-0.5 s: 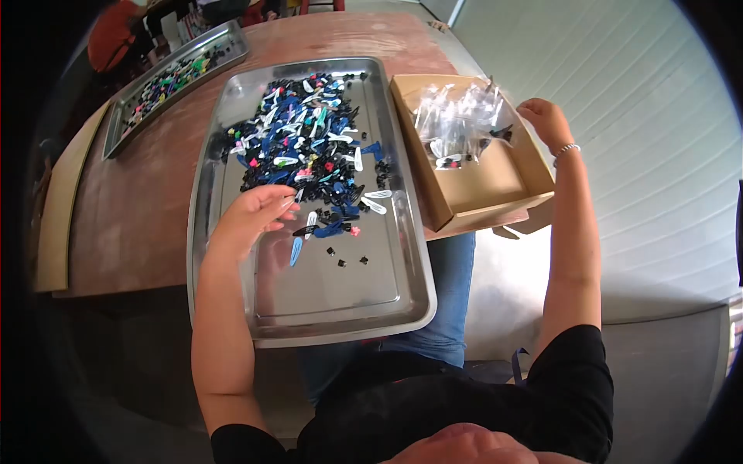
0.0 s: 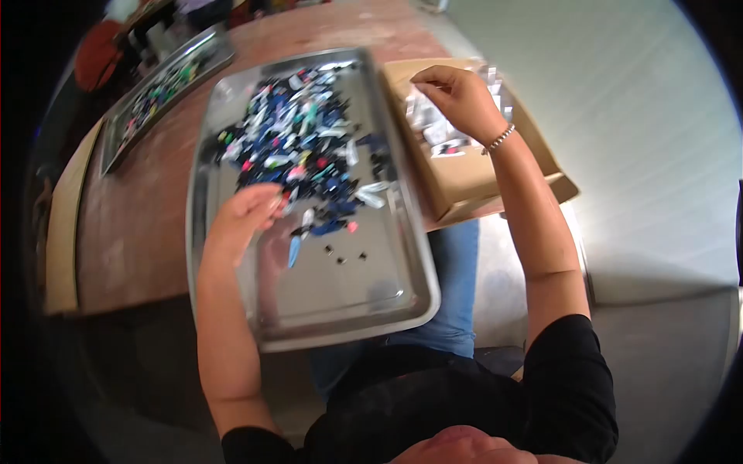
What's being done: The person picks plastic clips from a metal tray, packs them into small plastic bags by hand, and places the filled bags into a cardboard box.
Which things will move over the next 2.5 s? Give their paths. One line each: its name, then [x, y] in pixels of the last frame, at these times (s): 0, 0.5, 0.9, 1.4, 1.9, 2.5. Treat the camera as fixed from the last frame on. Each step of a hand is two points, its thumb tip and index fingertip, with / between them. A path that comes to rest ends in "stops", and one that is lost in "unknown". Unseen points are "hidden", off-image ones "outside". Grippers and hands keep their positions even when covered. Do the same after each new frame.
small clear plastic bag: hidden hidden [239, 265] [249, 195] [255, 198] [258, 194]
left hand: [274, 199]/[280, 192] [240, 193]/[242, 190] [249, 197]/[252, 196] [249, 197]/[258, 195] [256, 201]/[258, 201] [262, 202]/[262, 199]
right hand: [420, 88]/[417, 82] [256, 268]/[251, 261] [254, 261]/[247, 257] [265, 183]/[265, 181] [270, 193]/[257, 182] [265, 196]/[262, 183]

